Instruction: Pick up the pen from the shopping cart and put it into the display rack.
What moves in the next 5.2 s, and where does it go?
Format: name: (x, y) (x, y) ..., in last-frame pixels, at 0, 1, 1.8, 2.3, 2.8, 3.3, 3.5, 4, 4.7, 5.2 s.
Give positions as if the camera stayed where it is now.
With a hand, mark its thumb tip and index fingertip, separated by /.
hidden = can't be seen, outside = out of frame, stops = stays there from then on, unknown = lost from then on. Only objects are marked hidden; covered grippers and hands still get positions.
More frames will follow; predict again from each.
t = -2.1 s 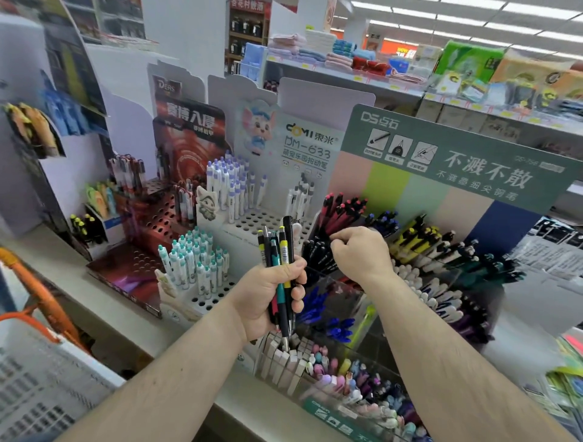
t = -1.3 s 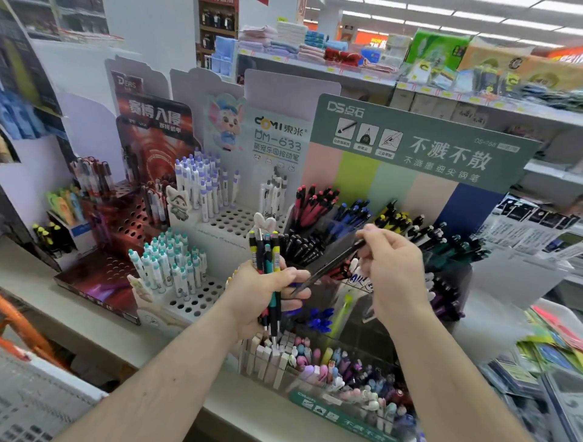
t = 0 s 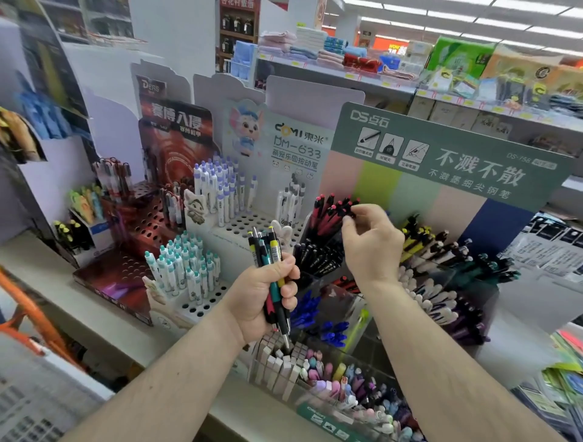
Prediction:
bunch of colored pens: (272, 284) (312, 300) (354, 291) (346, 275) (343, 278) (350, 293) (343, 299) (314, 292) (290, 258) (281, 259)
yellow and black pen: (277, 264) (336, 296) (401, 280) (484, 218) (402, 240) hidden hidden hidden hidden hidden
pink and black pen: hidden hidden hidden hidden hidden (365, 277) (358, 299) (385, 269) (380, 197) (333, 215)
left hand: (295, 261)/(290, 263) (341, 272)/(353, 290) (385, 265)/(372, 267) (372, 256)/(370, 256) (371, 258)/(370, 259) (389, 285)/(379, 294) (381, 286)/(381, 295) (342, 268)/(339, 285) (315, 235)/(313, 233) (306, 236)/(302, 233)
right hand: (349, 215)/(350, 210) (347, 248)/(346, 267) (448, 291)/(435, 284) (534, 216)/(553, 204) (417, 213)/(405, 211) (366, 245)/(365, 256) (369, 262)/(363, 274) (430, 263)/(415, 263) (418, 175)/(417, 171) (343, 189)/(344, 190)

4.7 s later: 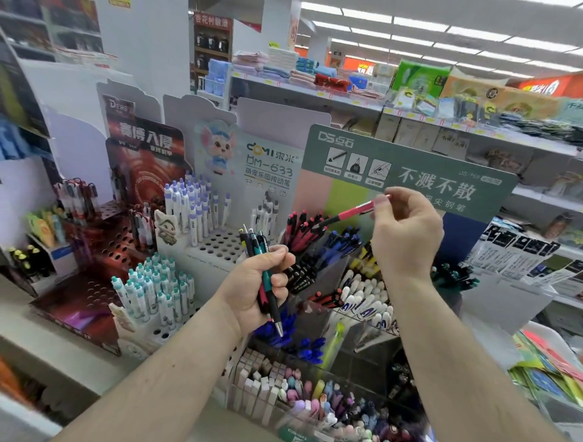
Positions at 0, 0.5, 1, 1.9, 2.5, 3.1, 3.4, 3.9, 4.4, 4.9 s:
bunch of colored pens: (263, 278) (255, 279) (260, 289) (290, 317) (384, 311) (395, 314) (384, 317) (384, 326) (360, 323) (364, 310)
pink and black pen: (348, 214) (306, 232) (298, 234) hidden hidden hidden hidden hidden hidden hidden
teal and black pen: hidden hidden hidden (346, 288) (424, 302) (488, 272) (448, 280) hidden hidden hidden
teal and black pen: hidden hidden hidden (295, 321) (390, 319) (401, 320) (391, 323) (388, 334) (405, 314) (416, 299)
pink and black pen: hidden hidden hidden (287, 336) (385, 340) (397, 335) (385, 338) (370, 345) (354, 351) (372, 327)
left hand: (288, 254)/(285, 252) (278, 255)/(274, 252) (288, 268)/(282, 267) (321, 300)/(312, 303) (401, 275)/(411, 292) (423, 284)/(421, 295) (418, 285)/(406, 299) (426, 325)/(409, 328) (394, 305)/(394, 323) (383, 284)/(393, 293)
right hand: (381, 193)/(380, 190) (314, 206)/(315, 207) (302, 212)/(306, 216) (377, 274)/(366, 270) (461, 316)/(459, 312) (522, 260)/(530, 249) (473, 261)/(465, 253) (416, 270)/(424, 288) (431, 286)/(433, 284) (452, 305)/(453, 300)

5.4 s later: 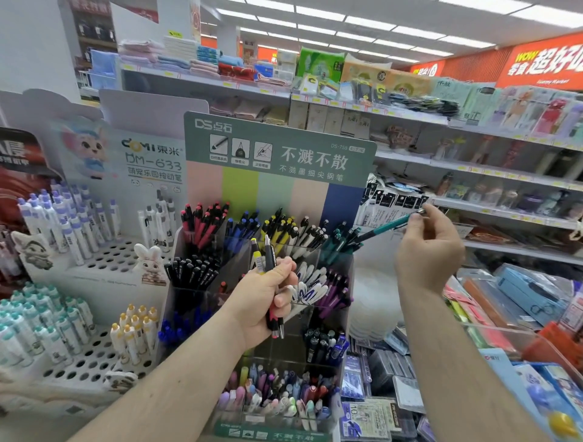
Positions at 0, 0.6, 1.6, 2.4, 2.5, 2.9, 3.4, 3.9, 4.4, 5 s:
bunch of colored pens: (269, 287) (267, 291) (249, 301) (165, 297) (158, 296) (148, 294) (152, 282) (153, 283) (162, 285) hidden
teal and black pen: (383, 229) (336, 246) hidden hidden hidden hidden hidden hidden hidden hidden
pink and black pen: (271, 310) (268, 313) (269, 301) (207, 274) (207, 273) (209, 259) (211, 193) (198, 226) hidden hidden
white and black pen: hidden hidden hidden hidden hidden (149, 289) (159, 277) (163, 273) (173, 272) (261, 264)
yellow and black pen: hidden hidden hidden (159, 296) (152, 297) (142, 297) (145, 284) (143, 286) (152, 292) (199, 292)
left hand: (292, 261)/(296, 271) (293, 264)/(292, 279) (272, 276)/(280, 300) (173, 257)/(195, 258) (159, 252)/(183, 253) (158, 258)/(167, 252) (152, 246)/(178, 248) (163, 256)/(182, 246) (176, 264)/(180, 265) (212, 257)/(235, 261)
right hand: (417, 215)/(425, 203) (343, 225)/(340, 224) (295, 260)/(283, 266) (231, 288)/(230, 290) (233, 285)/(230, 285) (248, 253)/(248, 253) (230, 165)/(227, 163) (206, 204)/(200, 209) (182, 213)/(185, 207) (295, 259)/(296, 256)

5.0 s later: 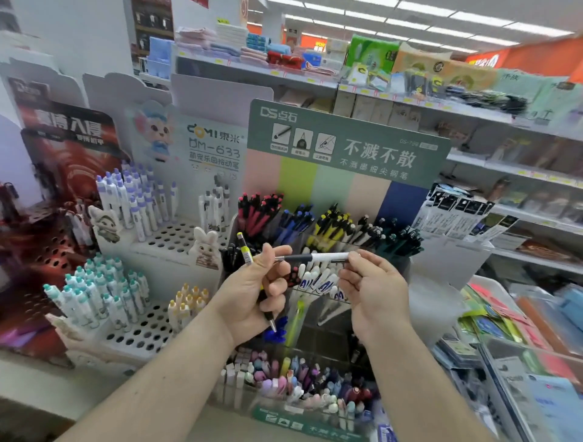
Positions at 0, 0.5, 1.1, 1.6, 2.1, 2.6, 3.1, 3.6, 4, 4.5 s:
white and black pen: (314, 258) (404, 218) (380, 212) (354, 238) (351, 240) hidden hidden hidden hidden hidden
yellow and black pen: (257, 281) (299, 277) (287, 279) (292, 283) (294, 286) (326, 273) (319, 256) (352, 201) (320, 229) hidden
left hand: (271, 247)/(292, 253) (321, 248)/(329, 257) (314, 261)/(316, 262) (318, 268)/(320, 268) (319, 273)/(322, 271) (313, 277)/(320, 275) (282, 236)/(307, 243) (272, 239)/(299, 245) (265, 243)/(288, 248) (273, 261)/(292, 260)
right hand: (350, 256)/(352, 253) (442, 201)/(443, 195) (406, 190)/(405, 182) (364, 213)/(357, 210) (361, 218)/(355, 215) (331, 254)/(332, 251) (353, 258)/(347, 255) (375, 178)/(377, 166) (330, 208)/(323, 203) (321, 208)/(319, 197)

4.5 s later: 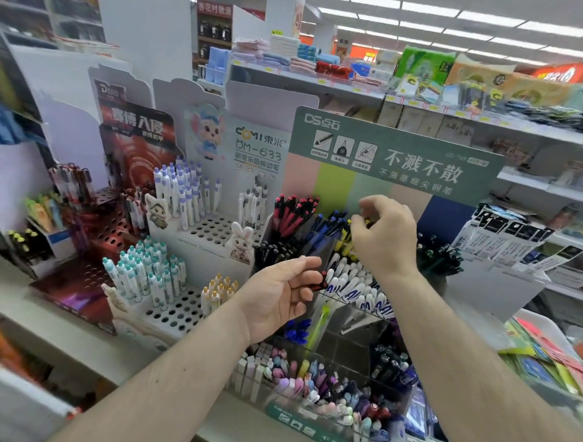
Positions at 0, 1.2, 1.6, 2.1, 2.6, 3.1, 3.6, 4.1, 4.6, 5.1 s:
left hand: (305, 261)/(323, 263) outside outside outside outside outside outside outside outside outside
right hand: (358, 215)/(357, 204) (5, 441)/outside outside/(22, 429) outside/(32, 425) outside/(36, 422) outside/(33, 418) outside outside outside outside

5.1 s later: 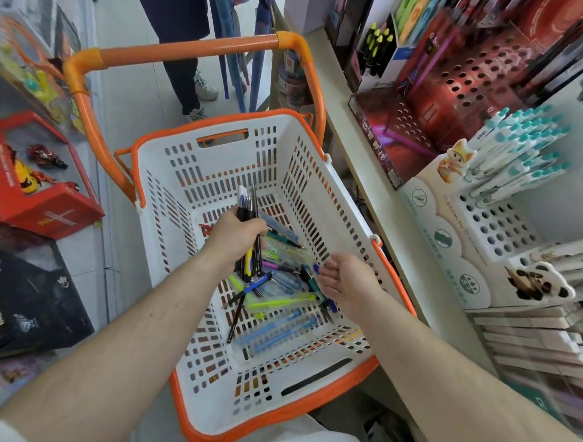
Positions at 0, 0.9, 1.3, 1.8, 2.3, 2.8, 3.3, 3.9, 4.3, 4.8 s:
bunch of black, white and yellow pens: (248, 232) (212, 238) (209, 238) (206, 235) (204, 234) (203, 235) (204, 233) (252, 253) (267, 270) (283, 276)
handful of assorted pens: hidden hidden (252, 261) (258, 273) (250, 244) (239, 224) (254, 231) (268, 234) (287, 271) (301, 267)
left hand: (267, 226)/(262, 224) (230, 226)/(226, 225) (231, 226)/(221, 225) (228, 225)/(219, 221) (224, 221)/(215, 219) (222, 224)/(214, 221) (222, 219)/(215, 219) (282, 213)/(278, 238) (277, 241)/(281, 249) (305, 252)/(313, 254)
right hand: (329, 267)/(336, 267) (248, 304)/(237, 298) (257, 264)/(263, 260) (269, 278)/(272, 271) (257, 258)/(257, 259) (228, 236)/(250, 237) (247, 244)/(259, 246) (261, 255)/(267, 262) (270, 261)/(277, 279) (286, 226)/(285, 243)

